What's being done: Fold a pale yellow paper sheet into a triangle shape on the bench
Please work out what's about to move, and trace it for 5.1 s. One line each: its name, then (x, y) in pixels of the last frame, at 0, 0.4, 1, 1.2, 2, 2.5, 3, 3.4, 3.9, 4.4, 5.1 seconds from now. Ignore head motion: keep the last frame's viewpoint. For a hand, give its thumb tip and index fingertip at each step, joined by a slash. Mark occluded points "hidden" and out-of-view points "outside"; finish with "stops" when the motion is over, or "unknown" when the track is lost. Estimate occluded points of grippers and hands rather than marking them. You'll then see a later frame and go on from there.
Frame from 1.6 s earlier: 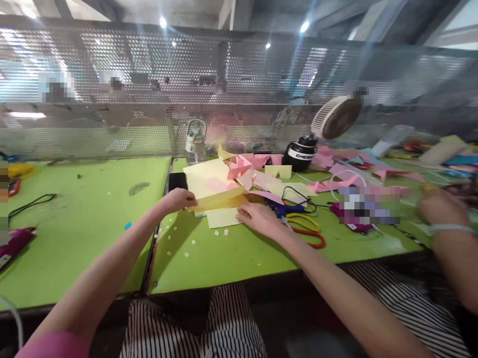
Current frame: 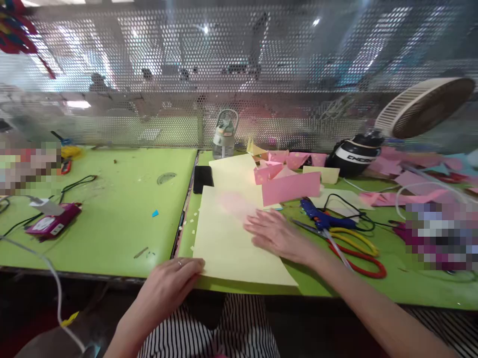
pale yellow paper sheet: (239, 242) (238, 242) (231, 222) (228, 217) (259, 220) (235, 206) (248, 205) (240, 244) (232, 221) (229, 217) (233, 224)
pale pink paper strip: (239, 207) (247, 209) (289, 188) (290, 211) stops
left hand: (197, 269)/(204, 266) (199, 272)/(203, 273) (189, 255)/(195, 253) (185, 252)/(190, 251) (182, 214)/(185, 214) (194, 174)/(193, 178) (194, 204)/(197, 206) (187, 255)/(194, 250) (187, 250)/(186, 248) (185, 243)/(188, 231) (221, 288)/(217, 247)
right hand: (255, 234)/(247, 224) (260, 218)/(270, 209) (291, 202)/(290, 191) (269, 256)/(262, 231) (289, 203)/(276, 177) (168, 248)/(173, 219) (257, 241)/(262, 225) (269, 253)/(255, 252) (247, 227)/(265, 238) (242, 219)/(259, 227) (256, 225)/(265, 234)

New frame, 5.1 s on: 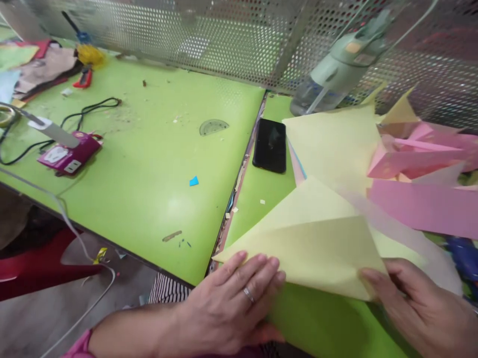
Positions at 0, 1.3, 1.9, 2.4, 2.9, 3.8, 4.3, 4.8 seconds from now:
pale yellow paper sheet: (310, 242) (301, 241) (308, 241) (315, 238) (319, 231) (330, 277) (340, 262) (368, 278)
left hand: (276, 335)/(282, 276) (276, 329)/(274, 270) (303, 356)/(283, 270) (262, 324)/(255, 274) (242, 314)/(246, 278) (250, 322)/(243, 277) (234, 277)/(222, 279) (277, 279)/(269, 244)
right hand: (360, 264)/(363, 275) (330, 241)/(345, 249) unknown

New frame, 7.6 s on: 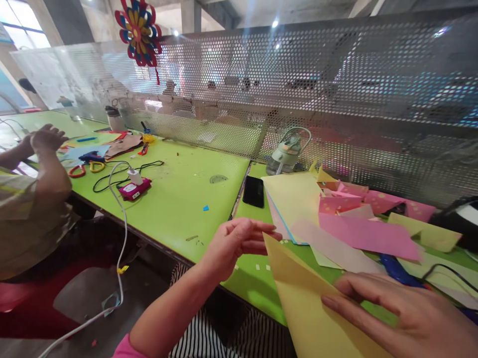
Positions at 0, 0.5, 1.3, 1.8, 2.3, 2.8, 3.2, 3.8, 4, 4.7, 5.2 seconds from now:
pale yellow paper sheet: hidden (312, 321) (315, 342) (312, 338) (305, 340) (311, 349) outside (338, 356) outside outside outside
left hand: (258, 220)/(273, 230) (278, 237)/(272, 246) (276, 239)/(266, 250) (272, 238)/(263, 249) (267, 240)/(259, 246) (259, 233)/(249, 243) (285, 284)/(280, 288) (259, 280)/(252, 281) (296, 306)/(289, 293) (315, 317)/(300, 316) (321, 317)/(303, 319)

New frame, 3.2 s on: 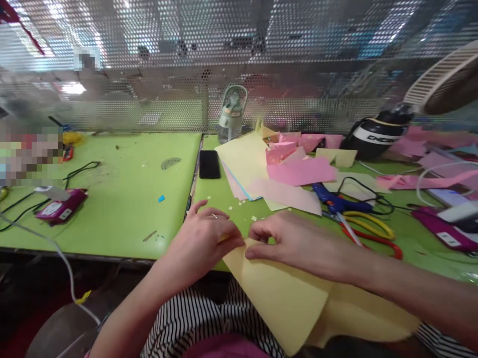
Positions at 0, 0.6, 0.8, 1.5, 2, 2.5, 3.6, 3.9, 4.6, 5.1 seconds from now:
pale yellow paper sheet: (306, 303) (285, 276) (292, 289) (291, 292) (286, 288) (283, 277) (265, 259) (262, 261) (253, 237) (251, 233)
left hand: (239, 239)/(237, 244) (221, 244)/(216, 248) (251, 253)/(246, 244) (265, 255)/(256, 259) (269, 254)/(259, 260) (251, 252)/(248, 254) (217, 224)/(214, 206) (232, 253)/(212, 206) (237, 244)/(216, 199) (238, 250)/(232, 212)
right hand: (246, 251)/(267, 255) (288, 244)/(297, 254) (280, 250)/(293, 263) (268, 249)/(280, 259) (269, 245)/(277, 259) (273, 246)/(281, 255) (254, 215)/(260, 224) (254, 216)/(260, 222) (252, 202)/(256, 207) (252, 199)/(256, 204)

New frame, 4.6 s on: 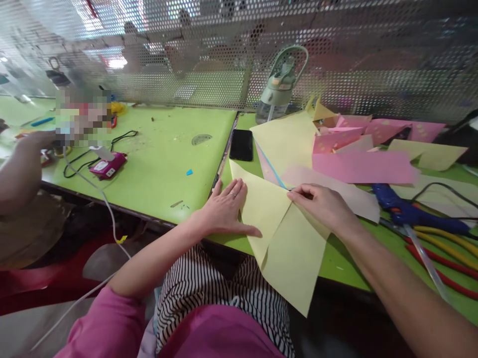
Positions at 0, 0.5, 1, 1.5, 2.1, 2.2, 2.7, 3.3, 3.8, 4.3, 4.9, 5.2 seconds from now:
pale yellow paper sheet: (282, 231) (281, 226) (280, 229) (275, 238) (275, 241) (275, 241) (275, 244) (275, 246) (273, 247) (275, 247) (274, 247) (276, 240)
left hand: (264, 233)/(246, 183) (264, 239)/(263, 200) (271, 274)/(261, 210) (263, 238)/(256, 210) (280, 243)/(268, 205) (288, 239)/(275, 201) (292, 236)/(279, 200) (293, 237)/(278, 200) (293, 238)/(278, 198) (293, 234)/(277, 197) (292, 235)/(277, 197) (278, 219)/(254, 182)
right hand: (289, 193)/(293, 200) (289, 190)/(292, 197) (291, 190)/(291, 188) (295, 209)/(294, 211) (297, 210)/(289, 208) (296, 210)/(289, 208) (295, 213)/(286, 210) (291, 213)/(289, 199) (283, 214)/(288, 197) (289, 214)/(293, 205) (284, 214)/(288, 198) (284, 213)/(289, 197)

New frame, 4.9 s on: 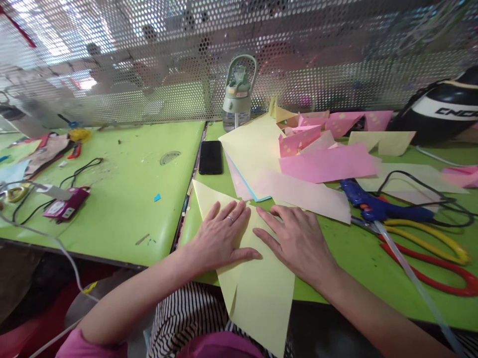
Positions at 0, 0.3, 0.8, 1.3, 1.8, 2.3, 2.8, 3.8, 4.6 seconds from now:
pale yellow paper sheet: (250, 267) (251, 258) (251, 259) (252, 258) (249, 259) (244, 253) (243, 254) (244, 256) (249, 257)
left hand: (264, 253)/(249, 208) (249, 236)/(226, 194) (234, 215)/(211, 182) (224, 211)/(217, 188) (223, 243)/(217, 207) (233, 286)/(214, 214) (221, 298)/(225, 330) (228, 312)/(238, 305) (226, 238)/(201, 189)

